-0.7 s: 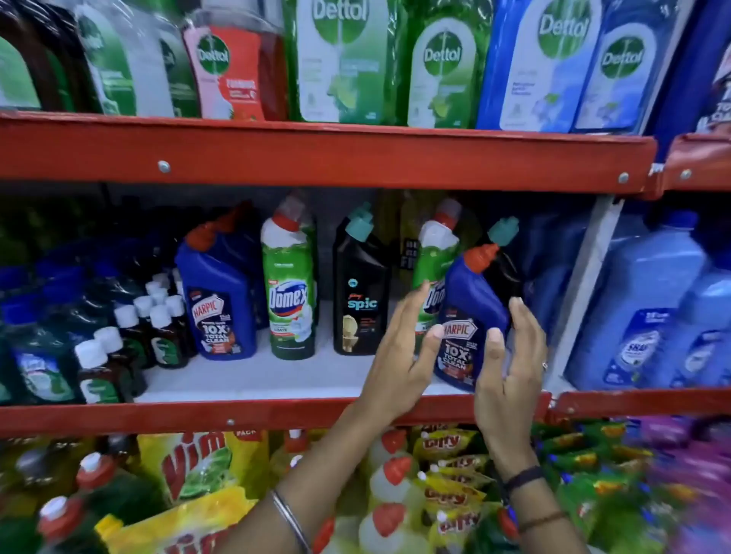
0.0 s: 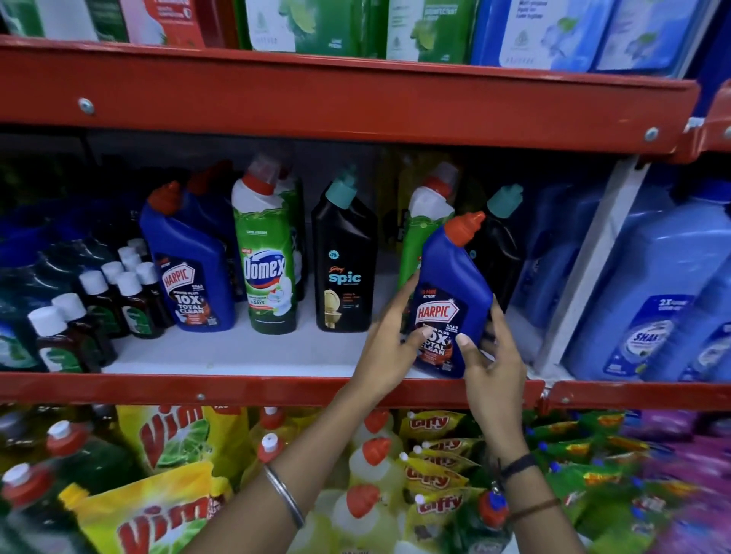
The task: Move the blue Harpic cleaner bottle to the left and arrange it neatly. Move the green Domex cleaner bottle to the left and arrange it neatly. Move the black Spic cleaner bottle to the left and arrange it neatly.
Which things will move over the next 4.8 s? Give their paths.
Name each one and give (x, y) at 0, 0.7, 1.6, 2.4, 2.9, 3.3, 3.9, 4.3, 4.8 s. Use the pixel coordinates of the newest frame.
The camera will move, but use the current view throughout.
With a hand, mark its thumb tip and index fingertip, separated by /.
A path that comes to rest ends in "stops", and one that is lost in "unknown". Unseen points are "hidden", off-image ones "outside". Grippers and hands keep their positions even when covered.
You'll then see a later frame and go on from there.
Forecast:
blue Harpic cleaner bottle: (451, 299) (226, 282) (155, 284) (159, 290) stops
green Domex cleaner bottle: (421, 238) (421, 238) (421, 238) (426, 244) (423, 262) (347, 268) (259, 270) (251, 270) (250, 274)
left hand: (427, 327)/(423, 268) (204, 320)/(165, 257) (155, 328)/(117, 280) (405, 277)/(394, 242) (401, 306)/(393, 239) (331, 323)/(309, 258) (241, 326)/(220, 266) (234, 322)/(210, 266) (411, 306)/(419, 279)
right hand: (461, 333)/(491, 292) (244, 319)/(258, 285) (205, 321)/(218, 290) (429, 279)/(441, 250) (428, 292)/(444, 262) (353, 302)/(371, 268) (261, 306)/(283, 271) (268, 308)/(280, 282) (466, 310)/(493, 288)

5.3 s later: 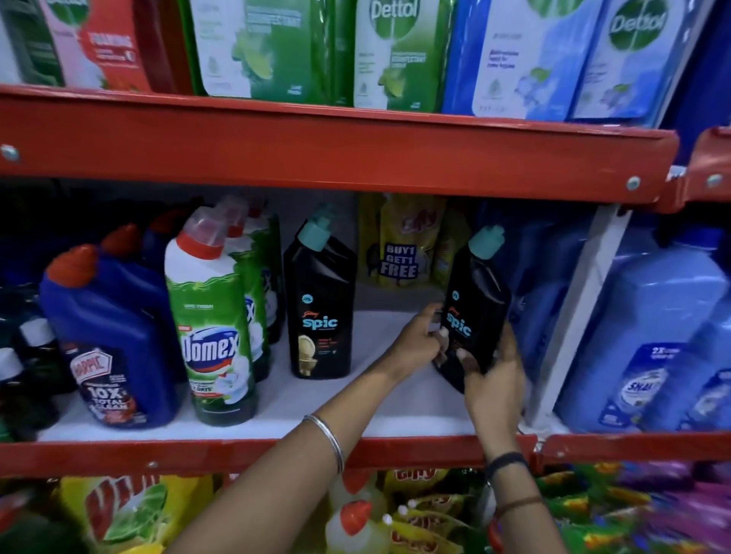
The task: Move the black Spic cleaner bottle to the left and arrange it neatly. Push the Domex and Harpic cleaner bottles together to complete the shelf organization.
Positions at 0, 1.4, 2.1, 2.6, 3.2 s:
green Domex cleaner bottle: (211, 326) (211, 326) (211, 326) (201, 329) (183, 332)
black Spic cleaner bottle: (474, 311) (313, 332) (308, 337) stops
left hand: (443, 333)/(444, 306) (289, 363)/(270, 320) (243, 380)/(250, 334) (126, 383)/(167, 322) (39, 414)/(99, 355)
right hand: (462, 352)/(502, 316) (338, 367)/(346, 336) (353, 378)/(353, 349) (206, 384)/(219, 346) (184, 411)/(201, 367)

